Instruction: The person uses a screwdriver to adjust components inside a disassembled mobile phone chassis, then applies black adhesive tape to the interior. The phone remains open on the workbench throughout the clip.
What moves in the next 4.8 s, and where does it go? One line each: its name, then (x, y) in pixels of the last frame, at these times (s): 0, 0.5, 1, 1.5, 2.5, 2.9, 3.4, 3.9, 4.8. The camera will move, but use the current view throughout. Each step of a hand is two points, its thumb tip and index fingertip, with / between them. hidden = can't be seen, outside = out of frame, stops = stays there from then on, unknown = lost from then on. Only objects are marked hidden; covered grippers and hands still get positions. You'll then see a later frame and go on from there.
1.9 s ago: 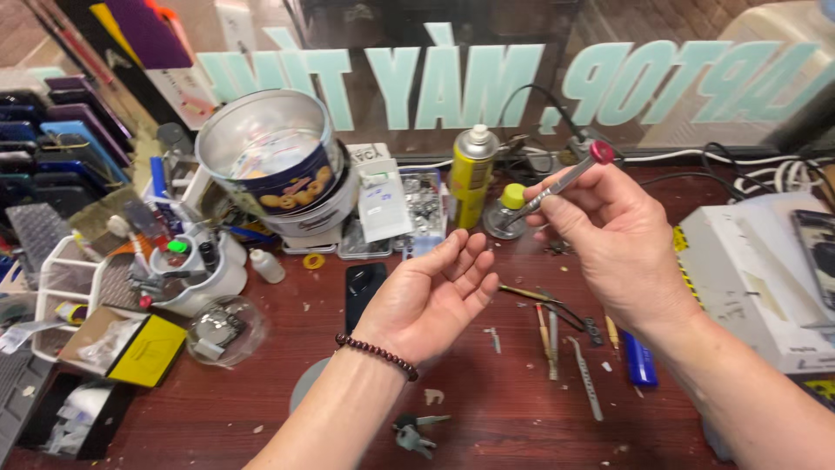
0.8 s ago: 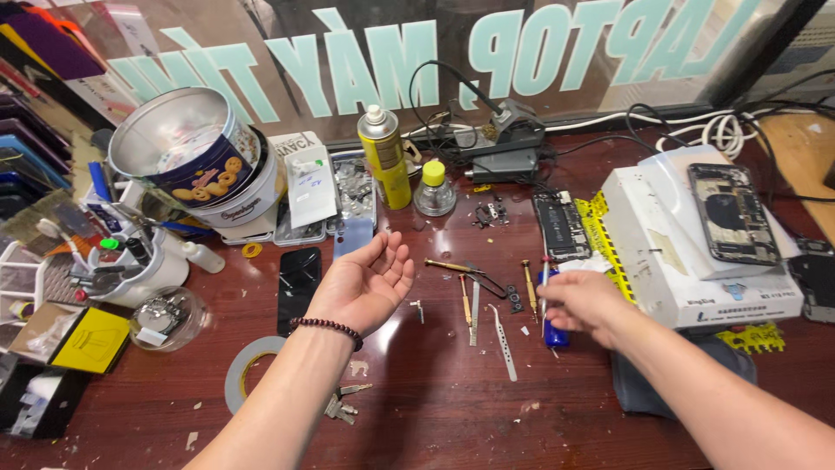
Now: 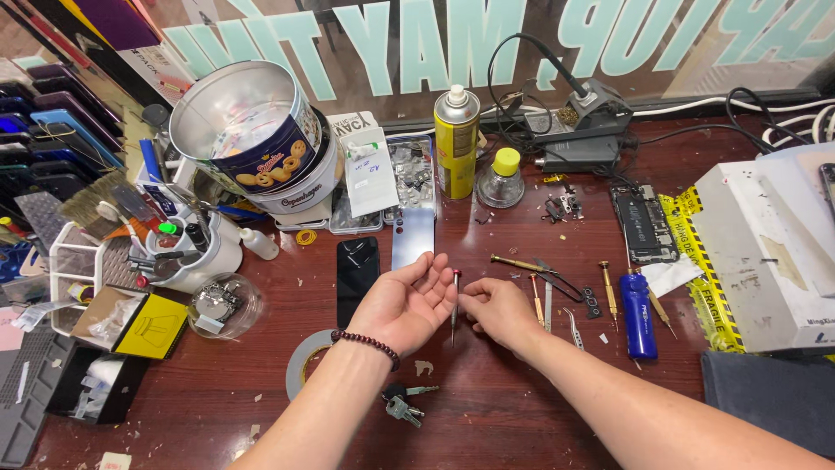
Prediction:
silver screwdriver with red cap: (147, 279) (147, 279) (147, 279) (147, 279) (185, 263) (164, 231) (396, 161) (739, 90) outside
left hand: (423, 257)/(431, 257) (447, 262)/(454, 262) (439, 251)/(445, 251) (371, 260)/(381, 259) (200, 287)/(213, 286) (184, 274)/(195, 275) (327, 201)/(336, 204) (539, 171)/(556, 169) outside
right hand: (461, 298)/(462, 298) (495, 306)/(491, 308) (498, 275)/(493, 280) (412, 243)/(410, 246) (229, 267)/(228, 254) (200, 236)/(208, 236) (413, 164)/(424, 145) (673, 107)/(781, 23) outside

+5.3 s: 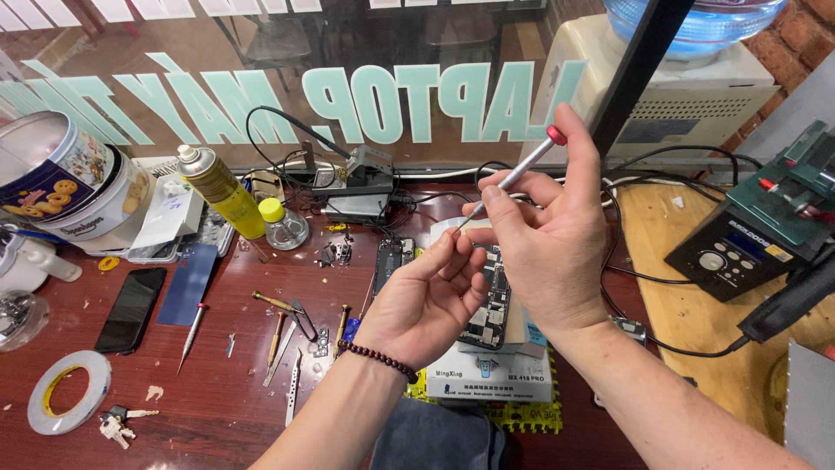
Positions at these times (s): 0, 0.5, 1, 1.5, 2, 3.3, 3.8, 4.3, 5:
silver screwdriver with red cap: (514, 175) (496, 165) (497, 174) (500, 177) (532, 173) (490, 201) (490, 204) stops
open phone chassis: (488, 303) (488, 303) (488, 303) (488, 303) (488, 303) (470, 300) stops
left hand: (443, 232)/(458, 233) (432, 234)/(445, 228) (431, 238)/(446, 237) (432, 239)/(447, 242) (427, 243)/(427, 246) (450, 256)/(445, 260) stops
right hand: (490, 192)/(559, 113) (475, 187)/(532, 112) (473, 193)/(528, 121) (474, 195)/(531, 124) (508, 186)/(563, 123) (477, 223)/(513, 165) (476, 226)/(511, 168) (475, 227)/(507, 170) (474, 228)/(504, 172)

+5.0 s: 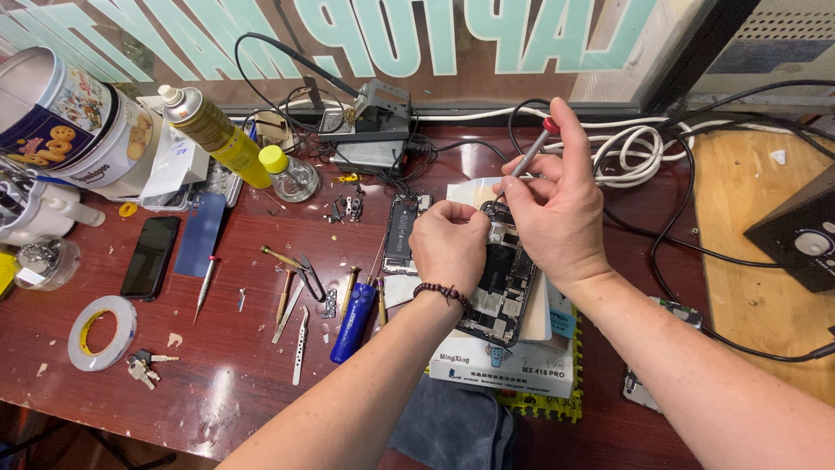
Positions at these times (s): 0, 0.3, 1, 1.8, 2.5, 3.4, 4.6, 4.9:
silver screwdriver with red cap: (526, 161) (526, 160) (484, 170) (491, 169) (495, 167) (603, 173) (542, 192) (542, 189)
right hand: (510, 180)/(557, 103) (510, 182)/(556, 104) (487, 186)/(481, 128) (487, 163)/(487, 129) (488, 178)/(499, 130) (588, 143)/(587, 151) (507, 223)/(531, 217) (507, 221)/(531, 216)

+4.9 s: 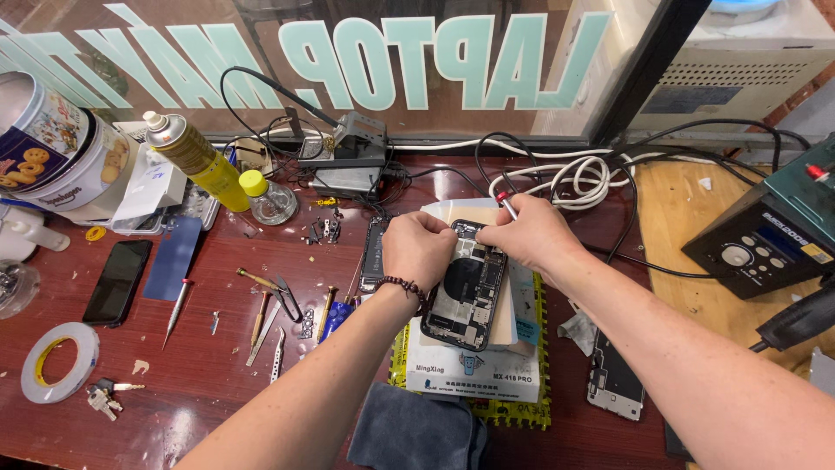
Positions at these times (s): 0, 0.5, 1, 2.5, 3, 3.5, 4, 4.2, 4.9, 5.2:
silver screwdriver with red cap: (510, 209) (529, 180) (502, 206) (499, 205) (500, 202) (469, 196) (562, 169) (594, 204) (363, 303) (239, 323)
open phone chassis: (466, 286) (468, 284) (464, 287) (462, 287) (462, 287) (464, 289) (467, 283) (467, 285) (454, 299) (454, 299)
left hand: (448, 236)/(445, 236) (449, 244)/(447, 234) (454, 248)/(446, 234) (452, 247)/(445, 235) (454, 248)/(447, 236) (456, 247)/(447, 234) (454, 247)/(447, 235) (443, 240)/(430, 229) (354, 267)/(365, 281) (237, 283)/(245, 283)
right hand: (480, 238)/(501, 233) (534, 156)/(507, 185) (475, 209)/(477, 210) (475, 210)/(476, 212) (475, 206)/(485, 205) (454, 208)/(467, 204) (537, 174)/(537, 173) (576, 217)/(563, 213) (384, 316)/(384, 297) (443, 263)/(441, 246)

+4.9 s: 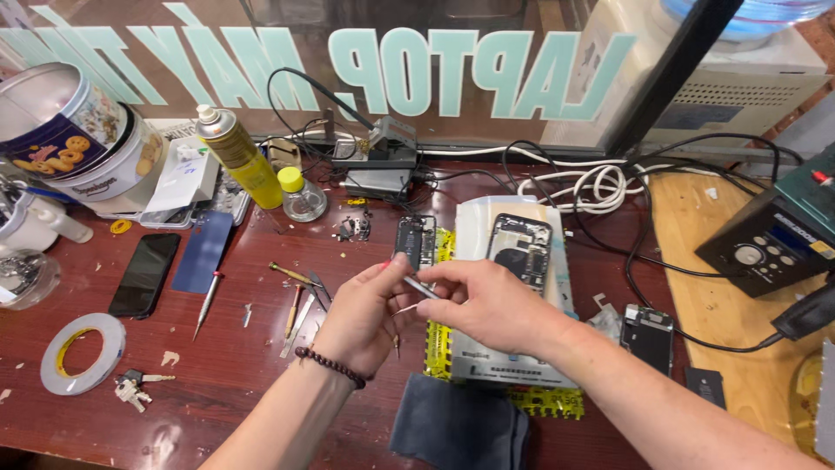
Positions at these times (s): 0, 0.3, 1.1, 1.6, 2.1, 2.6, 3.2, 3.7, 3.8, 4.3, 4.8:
silver screwdriver with red cap: (417, 285) (261, 320) (242, 323) stops
open phone chassis: (519, 257) (519, 257) (519, 257) (527, 285) (526, 284) (521, 287) (523, 283) (523, 289) (521, 290) (521, 290) (522, 282)
left hand: (392, 259)/(401, 274) (256, 282)/(263, 283) (344, 282)/(345, 281) (499, 298)/(475, 275) (485, 279)/(479, 271) (493, 277)/(492, 277) (494, 278)/(486, 268) (495, 275)/(491, 262) (496, 274)/(493, 261) (501, 273)/(494, 259) (495, 275)/(490, 262)
right hand: (428, 303)/(424, 287) (480, 255)/(474, 241) (596, 287)/(592, 282) (521, 312)/(561, 253) (514, 271)/(516, 263) (510, 254)/(514, 253) (589, 221)/(579, 214) (509, 260)/(515, 261) (508, 258)/(517, 256) (509, 259)/(520, 247) (612, 227)/(611, 246)

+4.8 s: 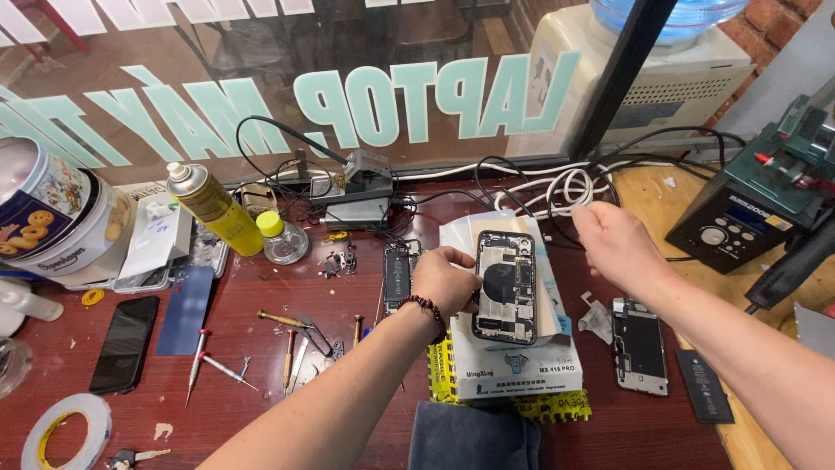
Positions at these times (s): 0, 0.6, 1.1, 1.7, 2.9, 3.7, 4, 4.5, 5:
left hand: (478, 282)/(472, 269) (470, 269)/(461, 261) (459, 264)/(463, 263) (465, 261)/(463, 254) (478, 299)/(469, 291) (419, 326)/(419, 332) (424, 349)/(423, 354) (370, 364)/(371, 368) (289, 365)/(291, 367)
right hand: (580, 219)/(583, 237) (540, 331)/(543, 309) (533, 332)/(535, 309) (527, 329)/(532, 305) (487, 264)/(492, 264) (510, 270)/(503, 258) (428, 342)/(422, 332) (409, 348)/(409, 342) (317, 346)/(324, 345)

